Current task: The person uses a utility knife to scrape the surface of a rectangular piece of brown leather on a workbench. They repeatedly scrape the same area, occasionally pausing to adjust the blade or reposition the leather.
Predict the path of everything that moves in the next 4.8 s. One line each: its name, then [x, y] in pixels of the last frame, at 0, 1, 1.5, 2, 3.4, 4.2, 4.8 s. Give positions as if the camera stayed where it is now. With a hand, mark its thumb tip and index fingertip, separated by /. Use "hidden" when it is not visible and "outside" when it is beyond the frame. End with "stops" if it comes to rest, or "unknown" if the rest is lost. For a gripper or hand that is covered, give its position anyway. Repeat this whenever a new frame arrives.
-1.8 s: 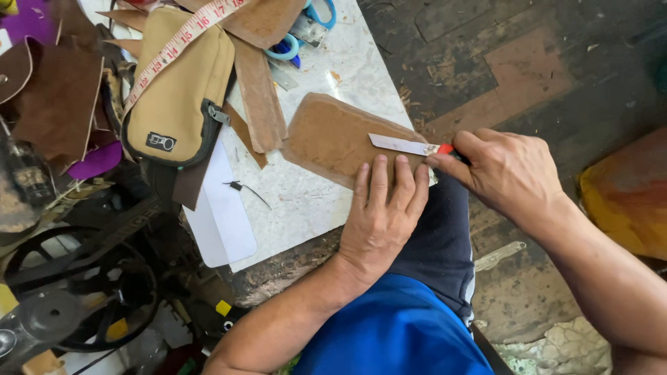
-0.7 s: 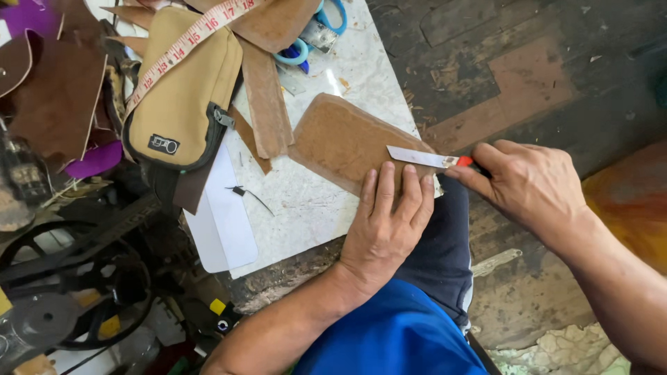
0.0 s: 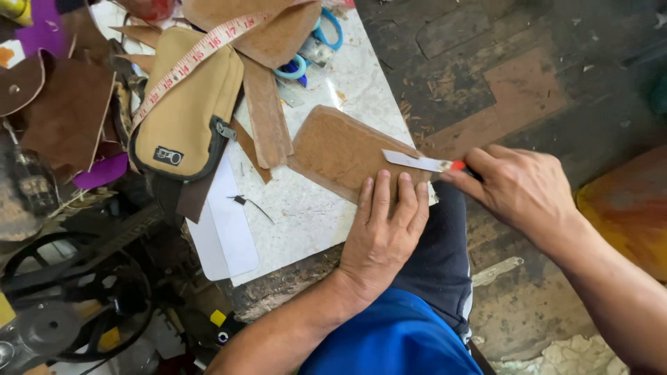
red and black utility knife: [450, 166] [480, 132] [438, 116] [460, 192] [448, 181] [442, 175] [445, 173]
rounded rectangular brown leather piece: [357, 158] [355, 156] [344, 165] [377, 145] [371, 140] stops
left hand: [410, 205]/[424, 185] [387, 218]/[415, 196] [362, 263]/[386, 230] [402, 218]/[421, 197] [404, 217]/[422, 193] stops
right hand: [444, 179]/[487, 178] [473, 149]/[492, 174] [434, 130]/[467, 135] [459, 207]/[481, 199] [441, 188]/[482, 198] [436, 184]/[477, 190] [439, 178]/[480, 191]

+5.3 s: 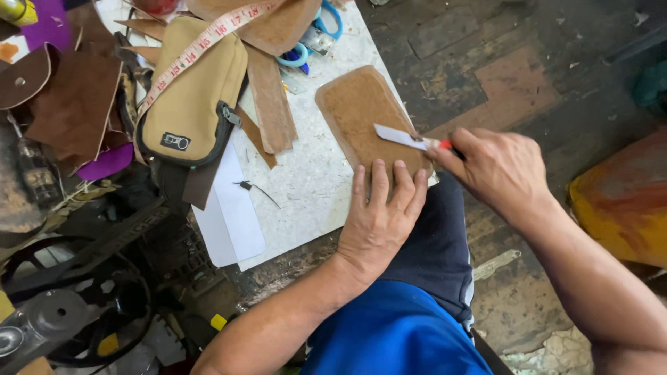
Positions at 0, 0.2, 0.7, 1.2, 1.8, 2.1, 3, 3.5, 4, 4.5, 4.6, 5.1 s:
red and black utility knife: [438, 144] [439, 147] [437, 140] [451, 165] [442, 158] [450, 163] [456, 89] [497, 193] [393, 303] [397, 289] [399, 288] [406, 291]
rounded rectangular brown leather piece: [372, 124] [372, 124] [372, 124] [372, 124] [372, 124] [372, 124] [378, 122] [329, 170] [311, 157] stops
left hand: [407, 192]/[421, 173] [406, 192]/[422, 171] [408, 190]/[422, 170] [406, 194]/[423, 168] [407, 190]/[423, 170] [408, 190]/[422, 170] [410, 190]/[427, 172] [361, 255]/[348, 237] [389, 316]/[392, 309] [405, 321]/[402, 319] [403, 315]/[399, 314] [378, 316]/[370, 312]
right hand: [431, 149]/[471, 159] [434, 152]/[473, 160] [431, 145]/[473, 154] [446, 171]/[485, 181] [438, 163]/[476, 171] [445, 169]/[485, 179] [449, 94]/[482, 110] [482, 195]/[474, 187] [388, 328]/[392, 325] [394, 312]/[405, 304] [396, 311]/[408, 303] [403, 309]/[400, 294]

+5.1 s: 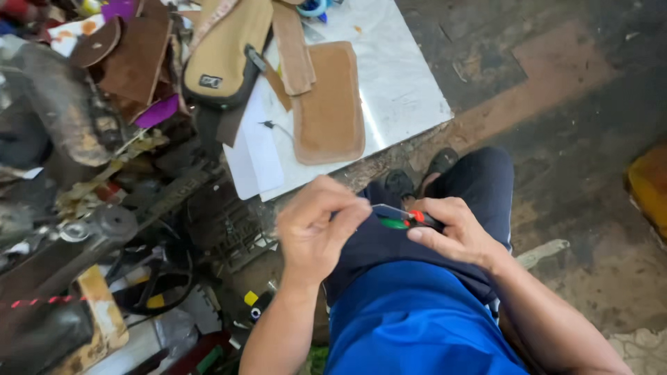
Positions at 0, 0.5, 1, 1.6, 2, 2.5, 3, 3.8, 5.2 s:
red and black utility knife: [413, 217] [414, 215] [404, 223] [393, 227] [396, 224] [497, 121] [421, 14] [427, 49] [429, 191]
left hand: [371, 203]/[365, 201] [413, 222]/[396, 174] [408, 213]/[400, 217] [358, 210]/[352, 208] [318, 200]/[317, 206] [369, 173]/[349, 141] [369, 168]/[349, 141] [370, 173]/[351, 143] [431, 189]/[417, 183]
right hand: [409, 232]/[408, 223] [417, 228]/[407, 228] [408, 234]/[400, 234] [399, 238]/[394, 235] [403, 234]/[409, 232] [502, 126]/[525, 124] [427, 25]/[455, 17] [431, 47]/[465, 54] [434, 198]/[425, 190]

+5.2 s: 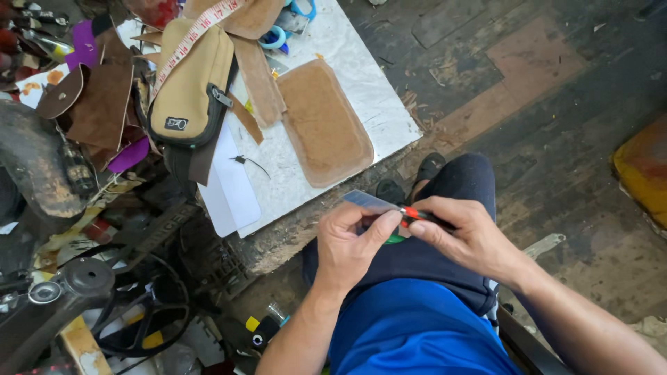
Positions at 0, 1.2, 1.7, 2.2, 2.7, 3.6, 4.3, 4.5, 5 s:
red and black utility knife: [406, 214] [462, 152] [463, 155] [473, 149] [477, 153] [487, 154] [472, 149] [467, 151] [455, 149]
left hand: [406, 214]/[392, 208] [376, 183]/[357, 150] [373, 182]/[358, 148] stops
right hand: [411, 222]/[402, 212] [462, 158]/[455, 165] [461, 162]/[457, 167] [471, 156]/[463, 161] [474, 158]/[468, 163] [485, 160]/[478, 165] [470, 156]/[462, 161] [466, 157]/[459, 162] [453, 156]/[447, 162]

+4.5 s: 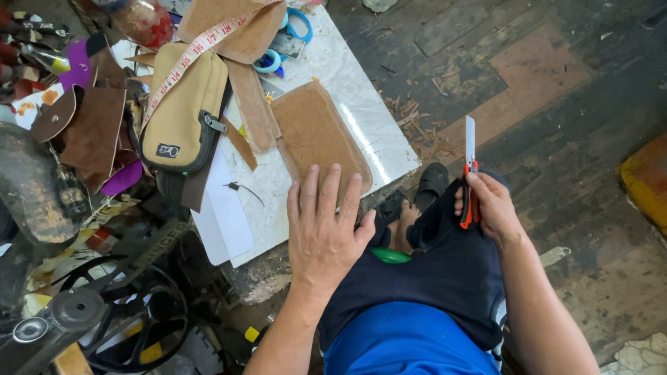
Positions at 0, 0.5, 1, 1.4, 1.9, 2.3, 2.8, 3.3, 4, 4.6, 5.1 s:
red and black utility knife: [470, 168] [458, 166] [444, 164] [448, 164] [447, 163] [446, 165] [448, 165] [455, 166] [466, 137] [416, 131] [422, 120]
rounded rectangular brown leather piece: [320, 142] [320, 142] [320, 142] [320, 142] [320, 142] [320, 142] [320, 142] [320, 142] [319, 149] [305, 162] [305, 162]
left hand: [371, 207]/[358, 175] [370, 208]/[357, 175] [371, 207]/[357, 175] [370, 207]/[357, 175] [369, 207]/[356, 175] [370, 208]/[357, 176] [370, 209]/[356, 177] [369, 209]/[355, 177] [368, 215]/[356, 184] [351, 225]/[335, 198] [350, 225]/[336, 199]
right hand: [470, 174]/[463, 179] [456, 173]/[450, 178] [444, 172]/[437, 175] [447, 172]/[440, 176] [447, 172]/[441, 176] [446, 172]/[440, 176] [447, 172]/[442, 176] [453, 172]/[448, 176] [469, 145]/[467, 163] [419, 139]/[452, 135] [428, 127]/[463, 132]

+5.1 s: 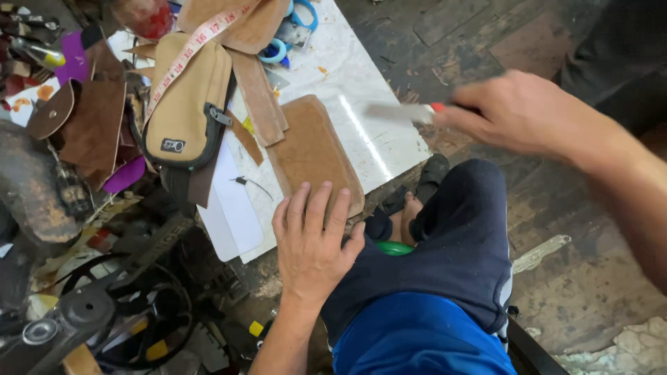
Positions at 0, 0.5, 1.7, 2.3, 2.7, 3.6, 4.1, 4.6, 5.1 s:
red and black utility knife: [430, 110] [403, 88] [432, 113] [417, 184] [406, 236] [420, 241] [432, 233] [420, 247] [412, 253]
left hand: [360, 219]/[346, 193] [360, 219]/[346, 192] [362, 218]/[347, 189] [377, 223]/[358, 191] [400, 237]/[391, 231] [343, 246]/[340, 240] [385, 253]/[383, 264] [404, 272]/[386, 254] [399, 267]/[384, 258]
right hand: [437, 118]/[473, 122] [404, 100]/[442, 92] [441, 125]/[468, 110] [422, 202]/[422, 197] [410, 249]/[405, 233] [424, 255]/[419, 239] [436, 245]/[430, 234] [421, 259]/[414, 244] [417, 266]/[408, 250]

